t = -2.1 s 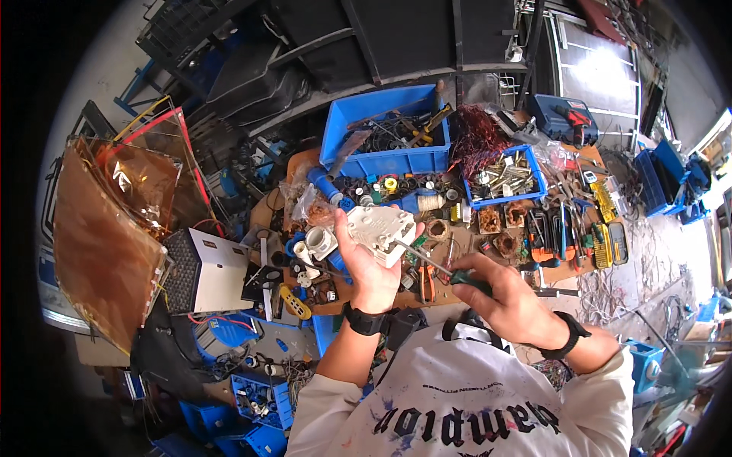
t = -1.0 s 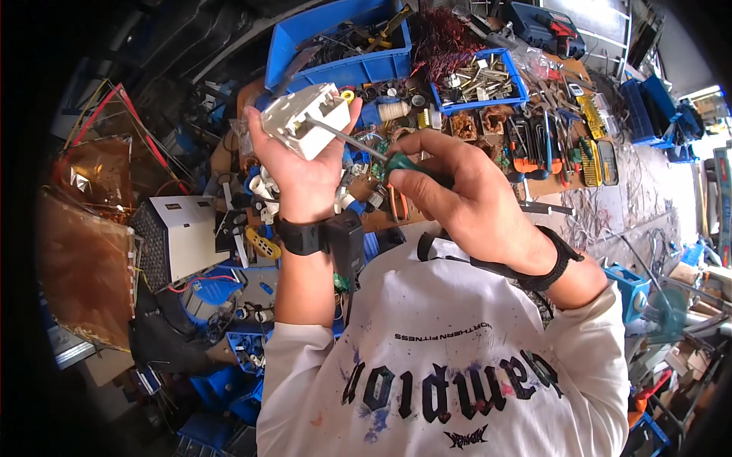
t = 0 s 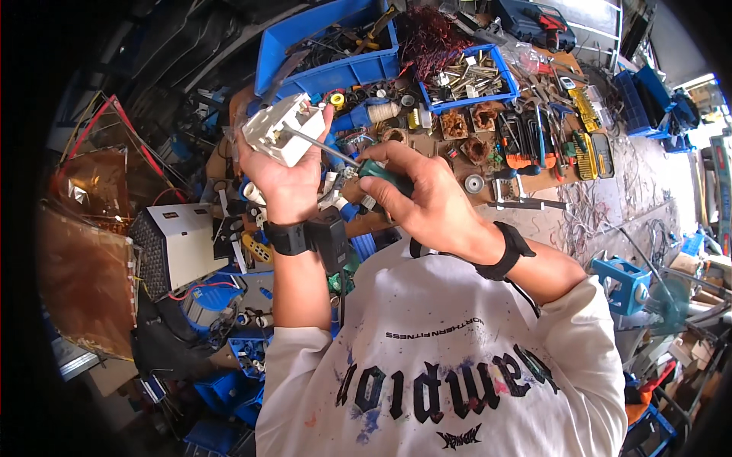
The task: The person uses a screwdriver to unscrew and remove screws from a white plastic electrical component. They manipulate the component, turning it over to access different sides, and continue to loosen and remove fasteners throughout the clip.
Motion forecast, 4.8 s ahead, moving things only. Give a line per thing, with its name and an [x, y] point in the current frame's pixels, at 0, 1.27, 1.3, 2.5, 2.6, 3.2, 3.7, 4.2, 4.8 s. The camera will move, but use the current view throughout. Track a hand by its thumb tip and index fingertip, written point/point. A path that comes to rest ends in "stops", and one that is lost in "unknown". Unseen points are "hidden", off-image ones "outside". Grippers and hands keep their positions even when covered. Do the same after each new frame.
white plastic electrical socket: [285, 129] [277, 139] [276, 139] [228, 204] [227, 205] [215, 210] [208, 211] [229, 181] [236, 163]
green-handled screwdriver: [360, 167] [313, 169] [312, 170] [267, 302] [269, 304] [278, 309] [301, 315] [331, 266] [338, 219]
left hand: [244, 126]/[276, 100] [249, 136]/[273, 114] [251, 137]/[274, 115] [204, 172]/[210, 146] [204, 172]/[209, 152] [196, 171]/[194, 157] [192, 177]/[196, 162] [184, 178]/[219, 133] [212, 199]/[244, 126]
right hand: [371, 185]/[368, 166] [335, 190]/[342, 166] [335, 193]/[344, 170] [311, 344]/[305, 295] [305, 340]/[299, 294] [341, 357]/[302, 302] [350, 343]/[302, 299] [361, 301]/[331, 247] [362, 258]/[345, 201]

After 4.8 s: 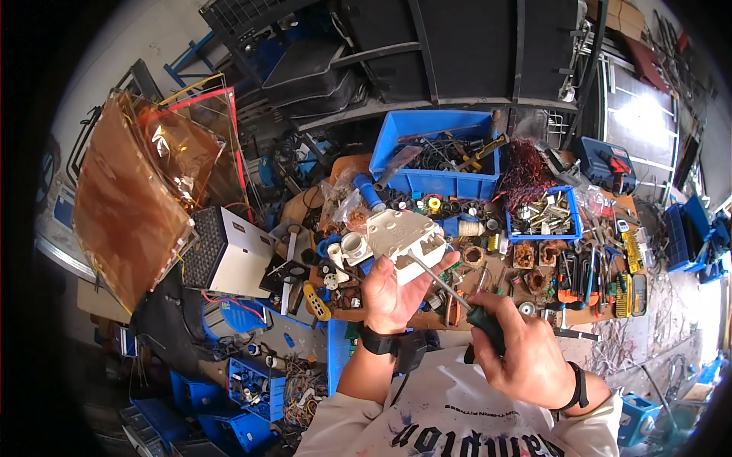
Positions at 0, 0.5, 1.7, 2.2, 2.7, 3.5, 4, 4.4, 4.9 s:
white plastic electrical socket: [404, 242] [403, 248] [441, 262] [438, 267] [447, 259] [446, 248] [447, 249] [445, 248] [449, 256]
green-handled screwdriver: [472, 310] [508, 312] [493, 287] [492, 292] [490, 289] [476, 275] [477, 278] [478, 266] [480, 263]
left hand: [380, 260]/[412, 215] [377, 262]/[412, 222] [386, 256]/[449, 233] [391, 238]/[434, 236] [402, 234]/[437, 232] [412, 225]/[438, 225] [411, 223]/[437, 223] [412, 223]/[436, 224] [420, 232]/[444, 237]
right hand: [478, 339]/[482, 300] [517, 337]/[517, 303] [506, 305]/[504, 282] [501, 310]/[505, 288] [493, 303]/[498, 283] [477, 288]/[484, 274] [477, 293]/[483, 279] [480, 284]/[486, 273] [482, 276]/[487, 267]

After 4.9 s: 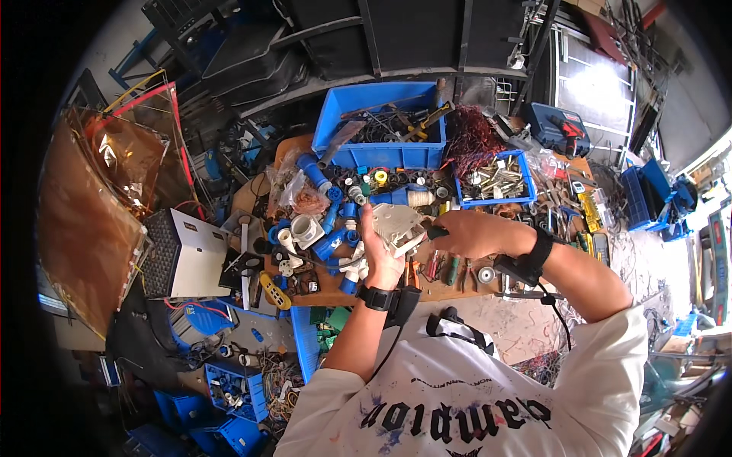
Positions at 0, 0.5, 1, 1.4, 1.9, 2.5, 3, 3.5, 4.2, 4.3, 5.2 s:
white plastic electrical socket: [398, 227] [400, 232] [394, 236] [397, 240] [398, 252] [405, 258] [415, 269] [421, 274] [426, 270] [426, 269] [400, 253]
green-handled screwdriver: [430, 232] [433, 229] [439, 228] [447, 227] [451, 226] [484, 224] [512, 237] [515, 225] [503, 218] [502, 217] [522, 204]
left hand: [365, 207]/[390, 209] [368, 211]/[394, 212] [365, 212]/[398, 217] [366, 212]/[403, 221] [382, 220]/[420, 231] [391, 224]/[434, 233] [396, 228]/[452, 245] [388, 230]/[441, 248] [382, 231]/[435, 240] [381, 231]/[434, 239] [383, 223]/[427, 223]
right hand: [434, 245]/[438, 235] [438, 242]/[445, 242] [449, 240]/[455, 230] [464, 238]/[465, 229] [463, 230]/[460, 212] [462, 207]/[473, 217] [507, 194]/[506, 227] [537, 172]/[528, 207] [508, 167]/[516, 204] [506, 165]/[514, 203] [585, 130]/[574, 167]

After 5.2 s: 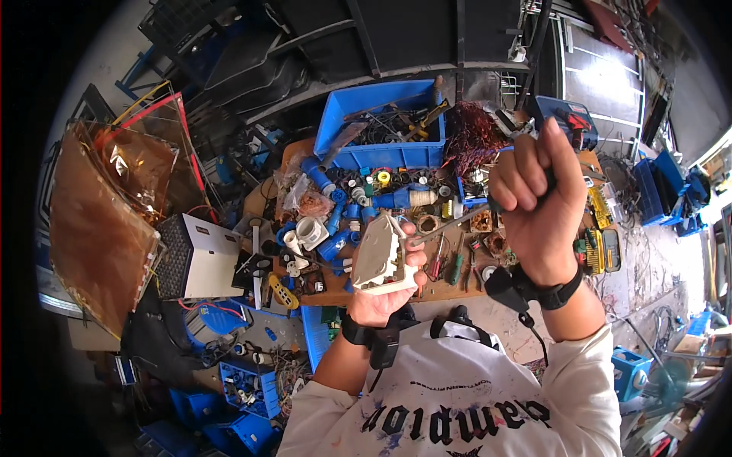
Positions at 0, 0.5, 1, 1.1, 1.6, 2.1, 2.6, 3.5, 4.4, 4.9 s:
white plastic electrical socket: [382, 256] [392, 255] [413, 268] [416, 272] [417, 253] [405, 243] [428, 262] [433, 270] [427, 266] [413, 250]
green-handled screwdriver: [489, 207] [491, 216] [475, 234] [480, 239] [487, 222] [466, 221] [477, 245] [458, 237] [475, 227] [546, 280]
left hand: [366, 226]/[407, 226] [375, 231]/[418, 226] [391, 224]/[441, 228] [392, 223]/[447, 230] [353, 228]/[445, 224] [434, 257]/[409, 224] [462, 293]/[425, 234] [435, 284]/[421, 238] [412, 272]/[404, 233] [390, 249]/[393, 228]
right hand: [559, 120]/[550, 163] [573, 136]/[553, 176] [448, 277]/[427, 240] [450, 274]/[431, 249] [447, 238]/[444, 231] [425, 236]/[432, 227] [448, 287]/[424, 243] [428, 257]/[420, 239] [437, 258]/[435, 208] [673, 313]/[628, 310]

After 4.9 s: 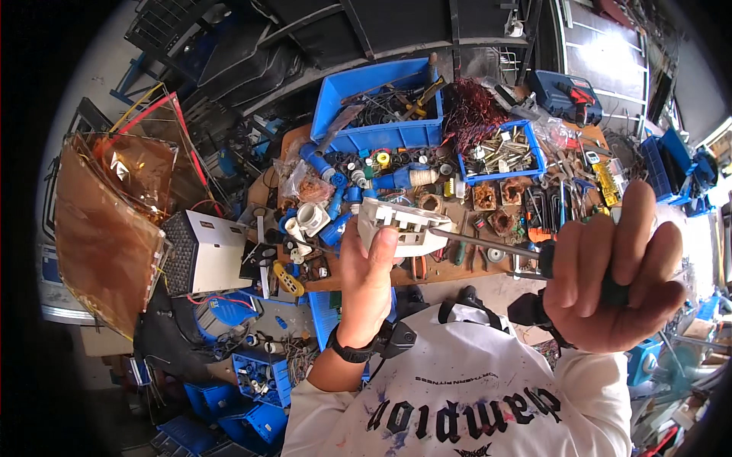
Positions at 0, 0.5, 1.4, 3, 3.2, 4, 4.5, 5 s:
white plastic electrical socket: [403, 228] [397, 226] [396, 216] [348, 193] [351, 198] [341, 205] [342, 215] [351, 209]
green-handled screwdriver: [540, 257] [470, 281] [446, 245] [426, 240] [429, 232] [438, 240] [433, 245] [426, 237]
left hand: [377, 228]/[382, 207] [378, 230]/[374, 206] [395, 223]/[375, 203] [379, 218]/[321, 192] [385, 227]/[323, 195] [345, 257]/[351, 161] [301, 232]/[353, 170] [338, 214]/[369, 180]
right hand: [690, 301]/[637, 295] [503, 425]/[524, 379] [479, 373]/[490, 334] [439, 257]/[431, 263] [442, 255]/[441, 239] [455, 264]/[444, 238] [448, 268]/[438, 244] [437, 260]/[431, 245]

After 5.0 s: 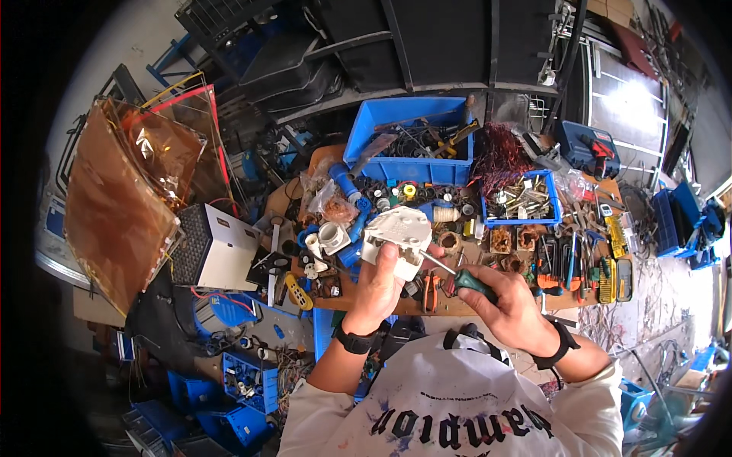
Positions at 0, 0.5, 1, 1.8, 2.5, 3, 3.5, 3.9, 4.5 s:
white plastic electrical socket: [396, 241] [396, 242] [396, 241] [395, 246] [411, 256] [411, 261] [412, 275] [416, 286] [413, 274]
green-handled screwdriver: [457, 275] [452, 272] [450, 273] [444, 270] [463, 258] [461, 265] [457, 281] [460, 285] [460, 267]
left hand: [387, 245]/[412, 217] [380, 239]/[417, 223] [377, 235]/[418, 224] [372, 235]/[417, 229] [369, 242]/[433, 242] [404, 258]/[409, 243] [424, 295]/[404, 257] [425, 312]/[411, 265] [427, 298]/[409, 259]
right hand: [465, 297]/[461, 283] [461, 288]/[459, 280] [462, 274]/[448, 290] [456, 264]/[441, 287] [468, 269]/[471, 271] [466, 276]/[470, 270] [466, 297]/[472, 287] [469, 299]/[475, 294] [464, 277]/[471, 285]

